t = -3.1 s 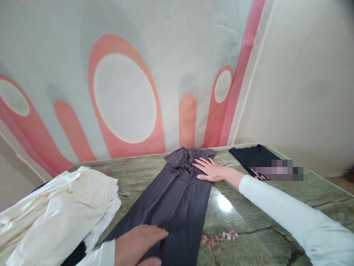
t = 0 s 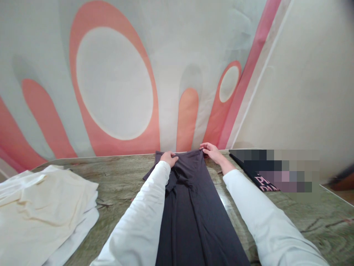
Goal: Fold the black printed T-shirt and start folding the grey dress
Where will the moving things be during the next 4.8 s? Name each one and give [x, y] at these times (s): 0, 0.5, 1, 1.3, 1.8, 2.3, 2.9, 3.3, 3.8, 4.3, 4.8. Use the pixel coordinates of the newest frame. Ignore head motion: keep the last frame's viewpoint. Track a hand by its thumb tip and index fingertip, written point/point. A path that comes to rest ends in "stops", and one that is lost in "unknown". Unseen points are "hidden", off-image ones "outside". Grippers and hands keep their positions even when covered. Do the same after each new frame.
dark grey dress: [190, 205] [190, 204] [190, 204] [190, 205] [188, 207] [188, 207] [188, 207] [188, 207] [188, 207] [190, 220] [192, 229]
left hand: [177, 159]/[176, 157] [173, 156]/[173, 156] [175, 160]/[177, 157] [179, 161]/[179, 160] [189, 175]/[188, 163] [203, 175]/[200, 165] [207, 179]/[199, 164] [208, 182]/[199, 164] [204, 174]/[200, 165] [195, 188]/[203, 185] [191, 202]/[199, 193]
right hand: [203, 150]/[201, 146] [202, 151]/[199, 147] [202, 151]/[199, 149] [204, 148]/[201, 146] [201, 159]/[203, 153] [205, 167]/[205, 160] [208, 172]/[202, 164] [213, 176]/[205, 170] [217, 186]/[212, 176] [215, 204]/[207, 190] [222, 213]/[215, 195]

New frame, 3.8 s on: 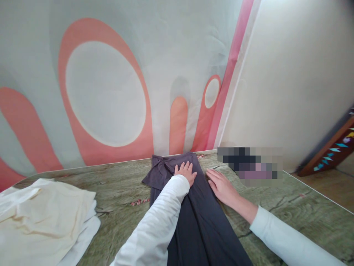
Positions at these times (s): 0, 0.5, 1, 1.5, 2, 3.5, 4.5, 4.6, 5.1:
dark grey dress: [187, 206] [190, 211] [192, 220] [191, 222] [190, 219] [207, 254] [205, 249] [205, 249] [216, 262]
left hand: [197, 173]/[193, 165] [191, 186]/[197, 182] [188, 198]/[194, 190] [183, 194]/[190, 191] [181, 196]/[188, 192] outside/[218, 264] outside outside outside/[225, 247]
right hand: [209, 182]/[204, 174] [208, 197]/[201, 186] [214, 203]/[208, 190] [217, 202]/[211, 191] [216, 207]/[208, 194] [226, 218]/[216, 207] [209, 185]/[212, 187] [213, 186]/[213, 183] [225, 242]/[215, 214]

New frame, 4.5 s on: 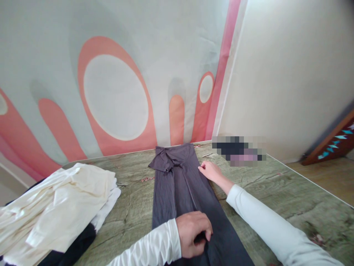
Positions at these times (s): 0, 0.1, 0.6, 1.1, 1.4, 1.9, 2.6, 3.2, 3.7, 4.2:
dark grey dress: [184, 192] [184, 193] [183, 190] [183, 190] [183, 190] [183, 190] [183, 190] [181, 186] [183, 185] [185, 183]
left hand: [201, 243]/[209, 242] [202, 248]/[213, 248] [201, 216]/[203, 200] unknown
right hand: [200, 167]/[203, 168] [203, 167]/[204, 165] [206, 200]/[201, 184] [209, 201]/[207, 184] [211, 191]/[205, 181] [201, 201]/[196, 184] [201, 208]/[199, 200] [205, 230]/[197, 228] [208, 215]/[205, 213] [207, 227]/[197, 223]

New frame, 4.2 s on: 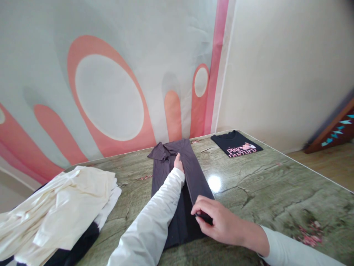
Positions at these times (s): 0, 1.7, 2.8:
right hand: [203, 220]/[193, 218] [214, 176]/[207, 175] [191, 158]/[188, 153]

